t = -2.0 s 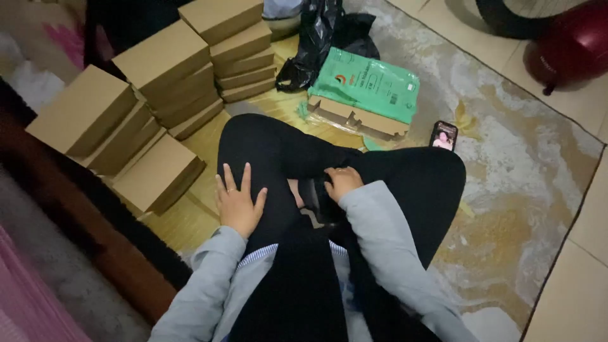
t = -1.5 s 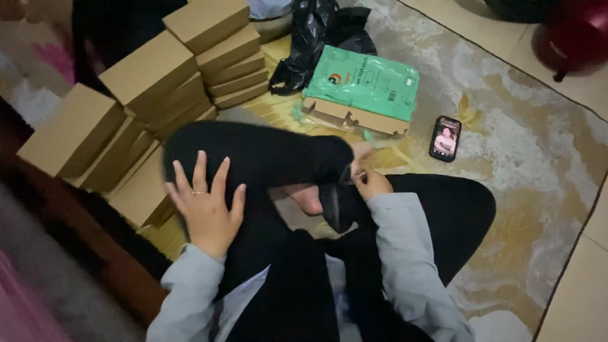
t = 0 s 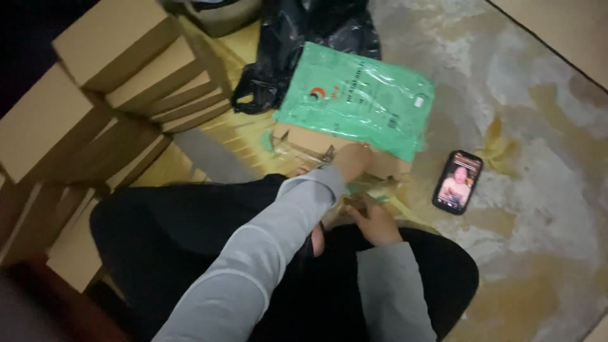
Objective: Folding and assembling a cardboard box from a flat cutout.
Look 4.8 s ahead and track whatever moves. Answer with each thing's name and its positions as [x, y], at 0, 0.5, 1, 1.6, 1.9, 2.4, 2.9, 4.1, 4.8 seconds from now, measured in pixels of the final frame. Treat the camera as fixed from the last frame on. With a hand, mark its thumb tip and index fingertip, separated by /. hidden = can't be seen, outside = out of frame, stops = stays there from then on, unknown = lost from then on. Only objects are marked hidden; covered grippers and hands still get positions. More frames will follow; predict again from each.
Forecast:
flat brown cardboard box cutout: [337, 149] [339, 150] [345, 153] [340, 158] [337, 160] [336, 168] [317, 196] [307, 210] [314, 189]
left hand: [371, 154]/[365, 156] [368, 162]/[366, 161] [360, 170]/[360, 170] [343, 188]/[347, 186] [334, 196]/[348, 193] [324, 206]/[333, 201] [305, 258]/[307, 245] [243, 192]/[261, 190] [252, 184]/[276, 189]
right hand: [344, 205]/[352, 196] [352, 208]/[351, 195] [388, 191]/[389, 183] [398, 193]/[416, 178] [375, 199]/[400, 181] [386, 198]/[404, 185] [387, 208]/[428, 184] [381, 206]/[381, 196] [376, 188]/[387, 190]

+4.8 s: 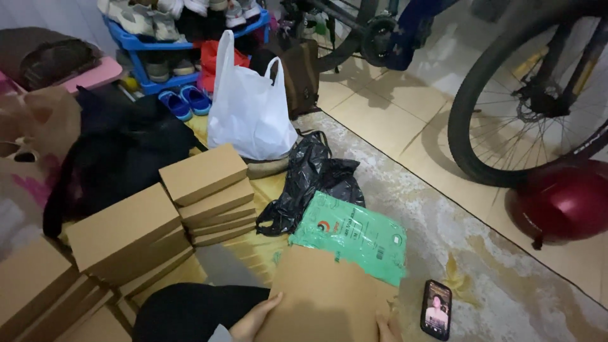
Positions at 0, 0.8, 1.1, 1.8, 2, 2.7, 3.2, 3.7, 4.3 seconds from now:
left hand: [283, 292]/[299, 300] [283, 283]/[299, 287] stops
right hand: [378, 306]/[385, 311] [380, 310]/[382, 318] [379, 311]/[380, 314] [378, 310]/[371, 319] [378, 310]/[377, 316] [378, 308]/[376, 313] [378, 308]/[372, 314] [379, 309]/[376, 312] [379, 311]/[379, 313]

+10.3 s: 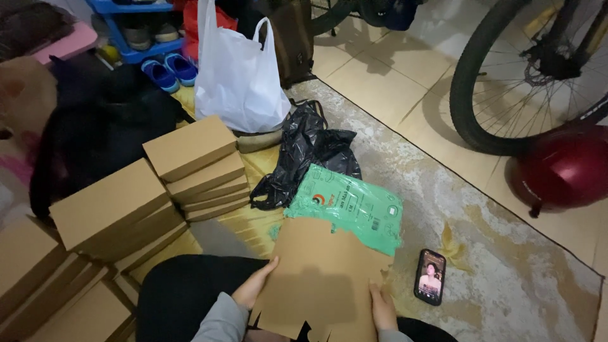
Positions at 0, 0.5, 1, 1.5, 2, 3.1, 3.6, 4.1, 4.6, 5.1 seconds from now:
flat brown cardboard box cutout: [319, 280] [321, 282] [329, 298] [319, 287] [310, 278] [311, 289] [294, 280] [269, 311] [297, 334] [307, 333]
left hand: [278, 256]/[294, 262] [277, 259]/[292, 263] [283, 268]/[288, 269] [267, 270]/[273, 262] [271, 269]/[276, 264] [272, 274]/[278, 266] [263, 264]/[267, 255] [213, 284]/[206, 294] [247, 337]/[267, 276] [267, 309]/[270, 282]
right hand: [373, 282]/[372, 283] [375, 283]/[377, 280] [390, 287]/[409, 290] [415, 309]/[444, 293] [292, 260]/[308, 225] [297, 262]/[307, 254] [299, 275]/[291, 272] [328, 327]/[328, 328] outside outside

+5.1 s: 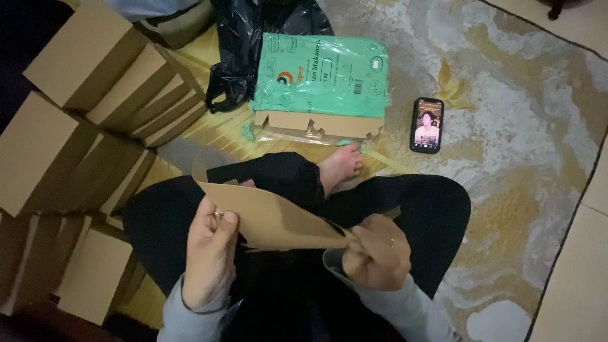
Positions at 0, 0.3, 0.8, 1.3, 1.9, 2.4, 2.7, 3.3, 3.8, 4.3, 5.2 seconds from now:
flat brown cardboard box cutout: [285, 222] [326, 190] [323, 193] [308, 215] [277, 225] [232, 242] [276, 252] [282, 251] [276, 257] [293, 234] [292, 263]
left hand: [231, 213]/[236, 184] [255, 222]/[231, 182] [258, 227]/[236, 182] [239, 224]/[240, 187] [194, 234]/[216, 222] [126, 261]/[157, 256] [191, 260]/[194, 276] [195, 226]/[209, 242] [172, 235]/[185, 268] [201, 225]/[182, 202] [172, 271]/[208, 265]
right hand: [362, 242]/[356, 231] [420, 177]/[417, 179] [411, 178]/[406, 178] [379, 213]/[383, 235] [359, 221]/[367, 244] [312, 245]/[308, 228] [364, 219]/[355, 238] [360, 247]/[359, 237] [359, 245]/[354, 237] [384, 222]/[373, 229] [373, 259]/[362, 239]

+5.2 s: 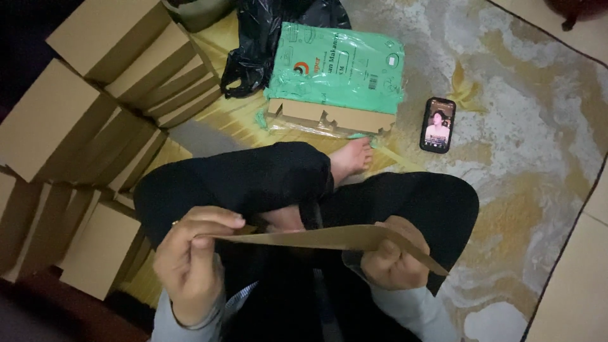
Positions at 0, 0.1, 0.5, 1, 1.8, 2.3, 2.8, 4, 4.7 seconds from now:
flat brown cardboard box cutout: [313, 238] [305, 243] [307, 238] [301, 257] [303, 251] [301, 251] [317, 233] [288, 153] [291, 154]
left hand: [203, 234]/[232, 234] [195, 238]/[225, 238] [197, 240]/[222, 230] [198, 246]/[222, 236] [199, 242]/[223, 236] [203, 242]/[226, 236] [258, 256]/[266, 239] [274, 205]/[266, 206] [268, 197]/[259, 201]
right hand: [393, 240]/[378, 224] [391, 246]/[375, 228] [393, 220]/[385, 238] [384, 222]/[390, 197] [385, 240]/[359, 245] [388, 250]/[368, 229] [381, 228]/[386, 223] [327, 198]/[333, 204] [329, 200]/[332, 200]

